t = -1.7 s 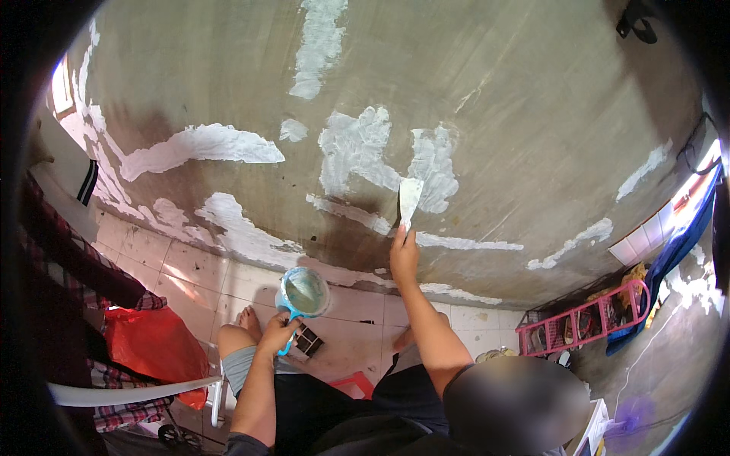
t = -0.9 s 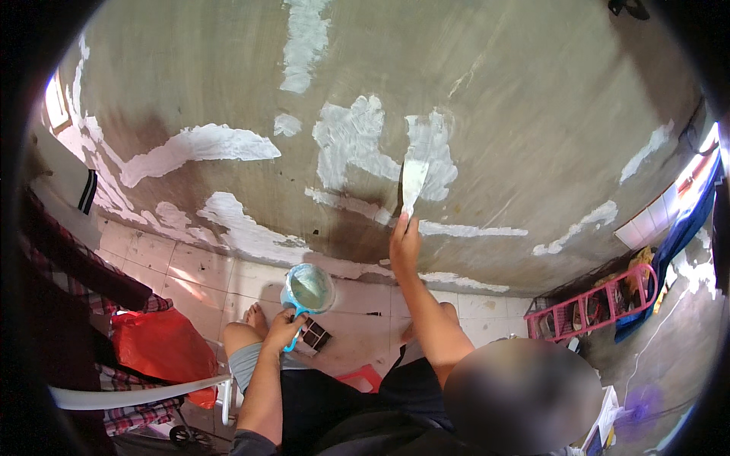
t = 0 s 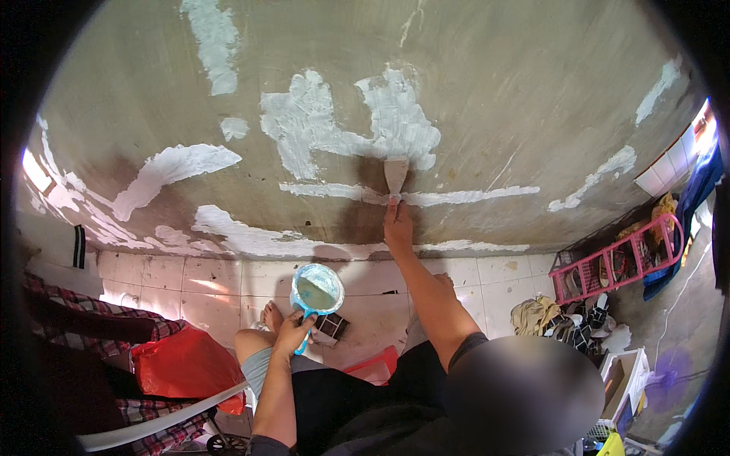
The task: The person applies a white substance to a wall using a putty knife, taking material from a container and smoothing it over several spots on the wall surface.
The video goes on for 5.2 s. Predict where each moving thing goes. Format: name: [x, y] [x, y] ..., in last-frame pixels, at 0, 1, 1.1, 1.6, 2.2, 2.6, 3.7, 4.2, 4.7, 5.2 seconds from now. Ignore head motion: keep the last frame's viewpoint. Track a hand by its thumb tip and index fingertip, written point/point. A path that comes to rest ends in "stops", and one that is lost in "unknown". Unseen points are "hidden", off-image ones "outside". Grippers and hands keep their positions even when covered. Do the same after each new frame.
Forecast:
metal putty knife: [395, 185] [392, 179] [390, 188] [404, 161] [409, 187] [368, 214] [325, 295] [334, 284] [363, 224] [382, 195]
blue plastic dipper of white putty: [317, 291] [262, 301] [252, 303] [265, 300] [264, 297] [272, 298] [311, 300] [301, 294] [293, 291] [291, 294]
left hand: [315, 316]/[314, 320] [266, 334]/[269, 339] [257, 339]/[262, 343] [266, 335]/[268, 340] [266, 331]/[268, 334] [274, 331]/[275, 338] [307, 337]/[306, 339] [297, 328]/[298, 336] [292, 327]/[295, 330] [289, 329]/[290, 336]
right hand: [392, 202]/[393, 205] [390, 202]/[389, 206] [391, 209]/[391, 216] [402, 194]/[402, 202] [410, 215]/[410, 222] [375, 244]/[383, 246] [329, 318]/[333, 315] [365, 278]/[364, 290] [395, 244]/[384, 243] [385, 230]/[389, 217]

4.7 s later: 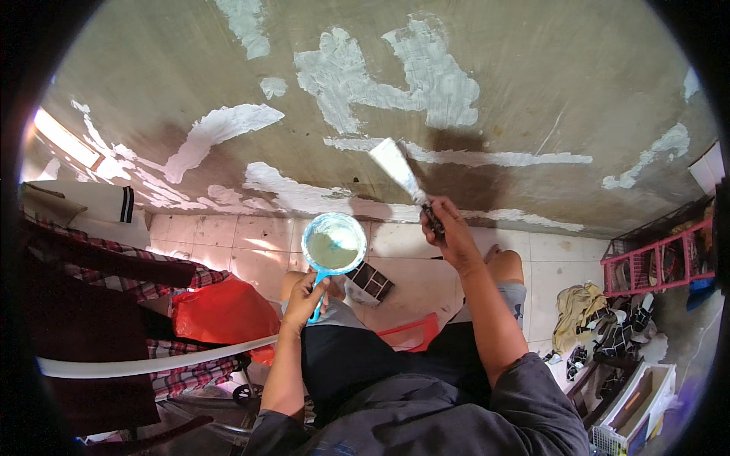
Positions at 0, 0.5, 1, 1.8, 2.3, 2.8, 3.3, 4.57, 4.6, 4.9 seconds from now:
metal putty knife: [405, 179] [427, 152] [425, 155] [419, 154] [422, 166] [425, 167] [428, 166] [416, 163] [418, 165] [422, 165]
left hand: [328, 279]/[331, 283] [324, 282]/[325, 288] [319, 283]/[321, 289] stops
right hand: [436, 202]/[426, 200] [429, 187]/[434, 176] [424, 182]/[425, 179] [419, 177]/[423, 176] [423, 186]/[424, 189] [426, 191]/[428, 191] [428, 193]/[433, 196] [420, 187]/[422, 190] stops

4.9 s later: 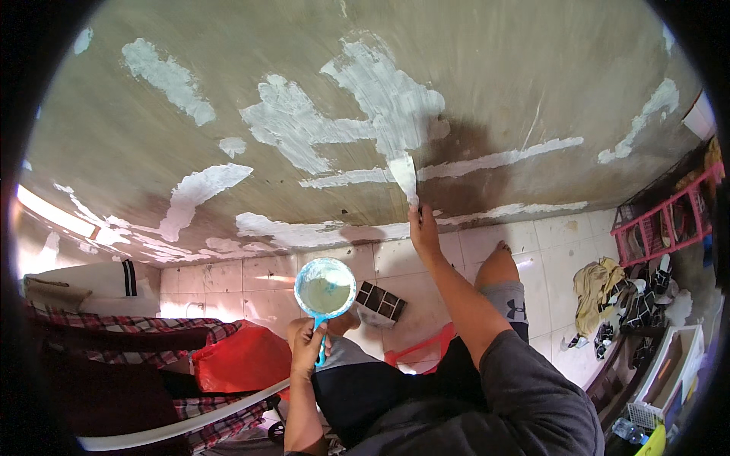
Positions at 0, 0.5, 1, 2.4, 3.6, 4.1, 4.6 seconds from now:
metal putty knife: [407, 182] [412, 176] [417, 181] [402, 175] [401, 183] [405, 151] [412, 172]
blue plastic dipper of white putty: [325, 290] [325, 288] [324, 289] [339, 264] [340, 270] stops
left hand: [325, 324]/[327, 332] [324, 322]/[327, 333] [325, 322]/[326, 330] [341, 289]/[346, 296] [346, 290]/[349, 297] stops
right hand: [412, 207]/[416, 208] [419, 203]/[419, 206] [423, 205]/[426, 209] [405, 200]/[411, 204] [411, 217]/[414, 216] [414, 174]/[408, 182] [422, 197]/[420, 207]

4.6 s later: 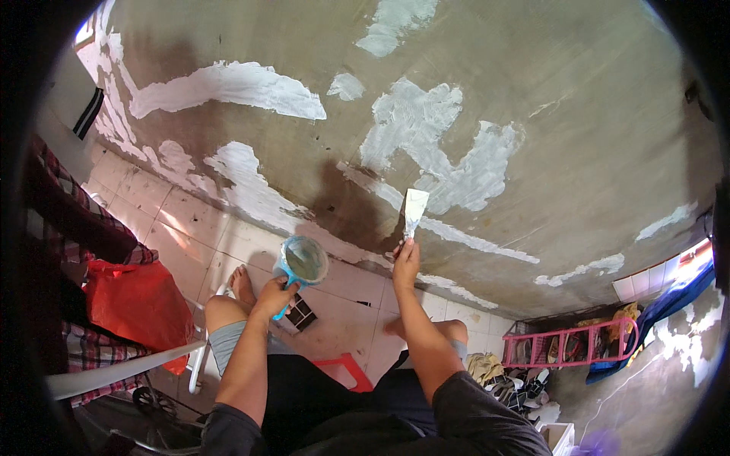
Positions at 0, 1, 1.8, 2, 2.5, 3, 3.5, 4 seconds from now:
metal putty knife: [413, 215] [420, 197] [412, 206] [412, 196] [402, 194] [416, 204] [442, 176] [444, 168]
right hand: [411, 239]/[400, 245] [404, 218]/[408, 215] [393, 233]/[392, 234] [395, 221]/[394, 224] [384, 216]/[384, 220] [399, 225]/[397, 231] [426, 202]/[422, 210] [429, 197]/[423, 204]

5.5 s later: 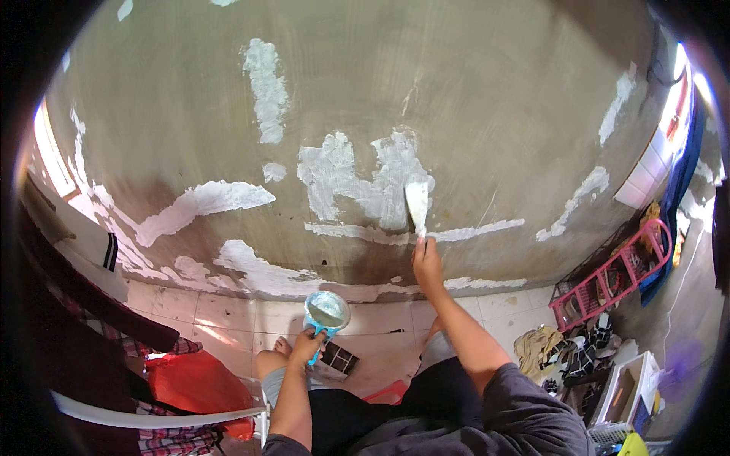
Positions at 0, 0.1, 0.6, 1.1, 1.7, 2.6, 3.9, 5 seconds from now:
metal putty knife: [419, 211] [424, 197] [399, 271] [402, 292] [408, 254] [422, 155] [414, 151] [418, 141]
blue plastic dipper of white putty: [326, 312] [324, 315] [316, 319] [343, 325] [288, 295] [281, 301] [288, 295] [289, 299]
left hand: [325, 331]/[324, 337] [324, 334]/[321, 338] [317, 342]/[318, 350] [340, 347]/[344, 354] [292, 323]/[295, 327] [286, 325]/[287, 329] [293, 319]/[295, 324] [292, 322]/[294, 327]
right hand: [420, 239]/[421, 248] [424, 225]/[425, 234] [405, 291]/[409, 296] [412, 307]/[415, 311] [426, 285]/[424, 285] [426, 186]/[421, 195] [413, 182]/[411, 195] [415, 176]/[407, 191]

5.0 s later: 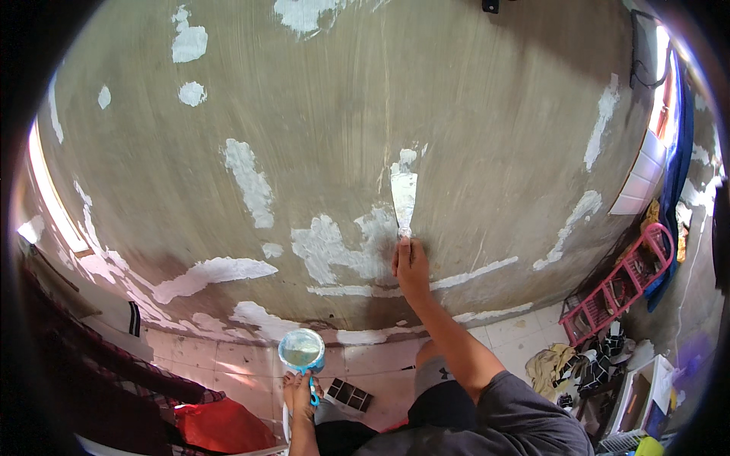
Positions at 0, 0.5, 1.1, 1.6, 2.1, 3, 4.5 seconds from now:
metal putty knife: [404, 205] [403, 212] [397, 223] [420, 185] [418, 181] [344, 346] [359, 342]
blue plastic dipper of white putty: [302, 351] [301, 351] [303, 351] [301, 352] [303, 350] [339, 357] [334, 353]
left hand: [306, 371]/[309, 375] [307, 369]/[310, 374] [307, 370]/[310, 374] [306, 372]/[309, 376] [308, 371]/[311, 374] [339, 387]/[338, 388] [334, 382]/[335, 386]
right hand: [403, 240]/[398, 254] [404, 249]/[398, 265] [403, 259]/[397, 274] [419, 214]/[410, 233] [418, 215]/[409, 232] [360, 356]/[362, 351] [391, 354]/[384, 356]

